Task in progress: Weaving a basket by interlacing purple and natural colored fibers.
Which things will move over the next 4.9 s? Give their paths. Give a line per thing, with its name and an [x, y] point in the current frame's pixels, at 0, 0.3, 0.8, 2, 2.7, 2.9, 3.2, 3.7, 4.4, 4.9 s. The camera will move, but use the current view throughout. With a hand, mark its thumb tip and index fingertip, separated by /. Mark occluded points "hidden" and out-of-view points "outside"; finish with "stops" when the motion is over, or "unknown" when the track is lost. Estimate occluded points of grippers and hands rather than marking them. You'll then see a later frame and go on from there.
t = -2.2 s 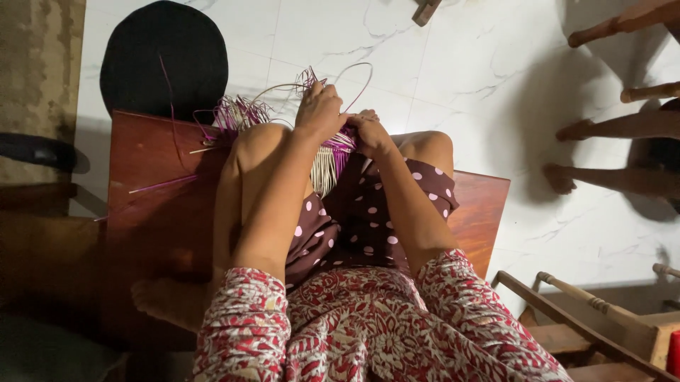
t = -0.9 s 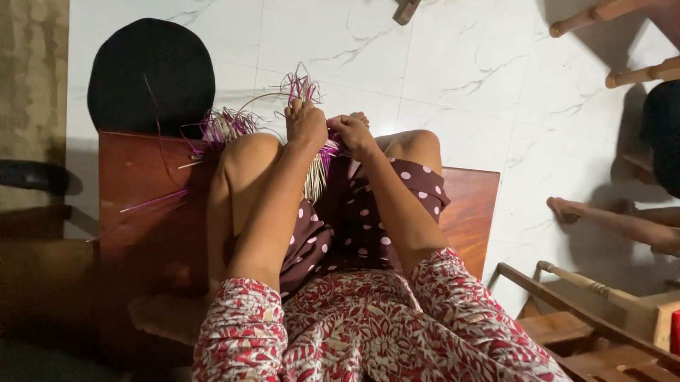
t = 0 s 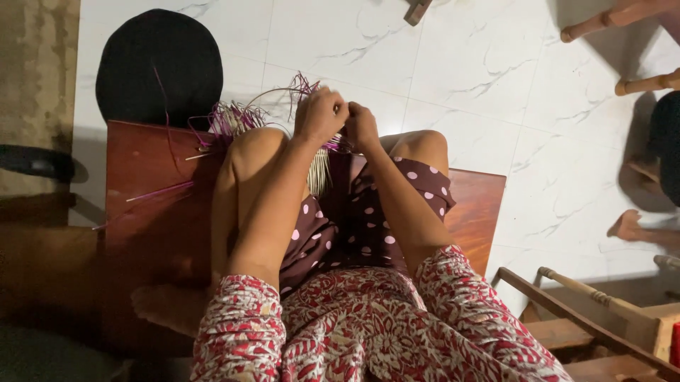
long purple fiber strand: hidden [347, 93] [355, 79] hidden hidden hidden [346, 87] [314, 69] [343, 61] [350, 60]
left hand: [344, 107]/[339, 113] [342, 118]/[335, 119] [334, 115]/[330, 110] [340, 114]/[333, 117] [344, 111]/[340, 116] [355, 101]/[356, 105] [347, 85]/[359, 69] [307, 73]/[301, 42] [331, 119]/[326, 119] [323, 122]/[319, 124]
right hand: [340, 118]/[340, 114] [355, 79]/[351, 85] [381, 48]/[377, 45] [337, 117]/[340, 119] stops

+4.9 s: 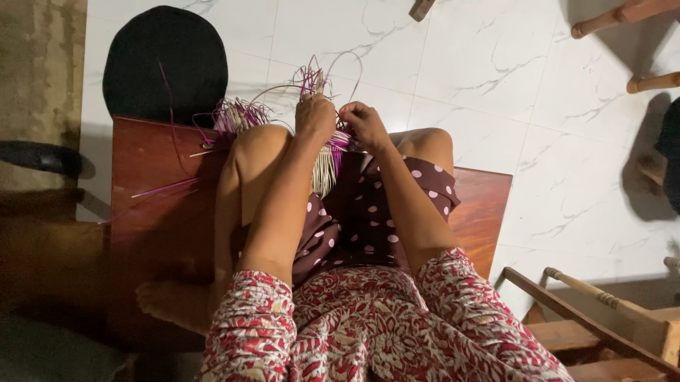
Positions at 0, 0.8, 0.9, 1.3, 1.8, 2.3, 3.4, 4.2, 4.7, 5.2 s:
partly woven purple and natural fiber basket: [333, 144] [335, 143] [331, 144] [325, 141] [322, 140] [323, 142] [325, 139] [320, 138] [326, 143] [317, 143]
long purple fiber strand: [354, 56] hidden hidden hidden [331, 106] [326, 118] [331, 118] [300, 116] [336, 116] hidden
left hand: [326, 119]/[322, 120] [330, 117]/[327, 121] [331, 118]/[328, 122] [354, 103]/[351, 101] [339, 88]/[341, 93] [323, 123]/[310, 125] [318, 118]/[308, 120] [252, 90]/[234, 97] [323, 116]/[320, 120] [278, 116]/[268, 109]
right hand: [340, 114]/[340, 113] [398, 105]/[397, 98] [382, 110]/[394, 102] [342, 116]/[340, 109] [333, 121]/[334, 115] [337, 117]/[335, 115] [337, 126]/[338, 117] [338, 119]/[337, 113] [336, 121]/[338, 113] [313, 139]/[308, 128]

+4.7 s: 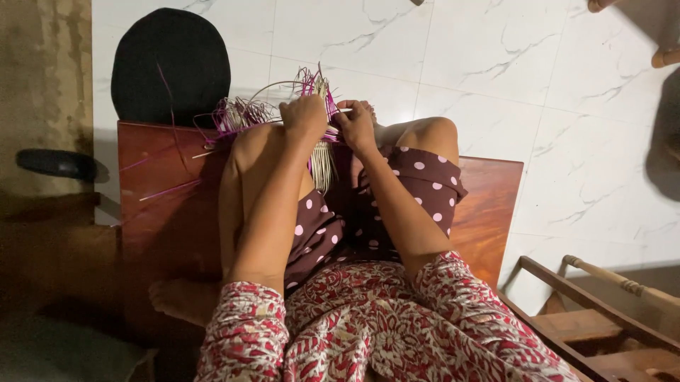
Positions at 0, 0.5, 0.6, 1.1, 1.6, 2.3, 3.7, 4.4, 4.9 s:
left hand: [320, 111]/[317, 115] [272, 114]/[263, 107] [258, 121]/[248, 115] [221, 156]/[224, 150] [220, 164]/[224, 150] [218, 167]/[218, 162] [293, 147]/[289, 134] stops
right hand: [334, 116]/[336, 107] [310, 135]/[304, 124] [308, 139]/[301, 127] [305, 142]/[297, 134] [300, 149]/[300, 141] [302, 146]/[299, 140] [307, 150]/[314, 145] [315, 151]/[316, 148] [304, 145]/[312, 140]

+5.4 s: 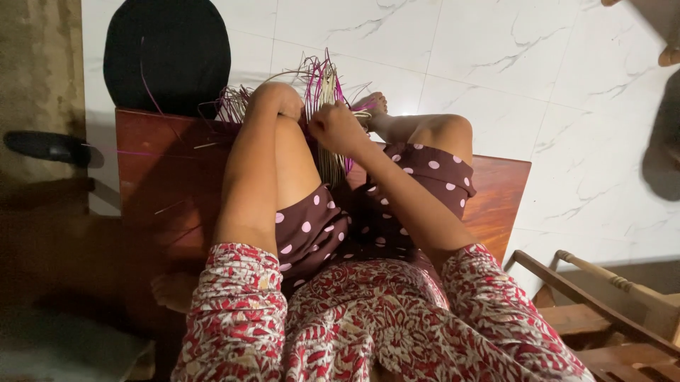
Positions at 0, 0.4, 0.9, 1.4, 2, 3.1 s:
right hand: [310, 126]/[316, 127] [305, 105]/[305, 108] [304, 103]/[309, 104] [304, 99]/[307, 98] [306, 147]/[316, 145] [304, 96]/[308, 112]

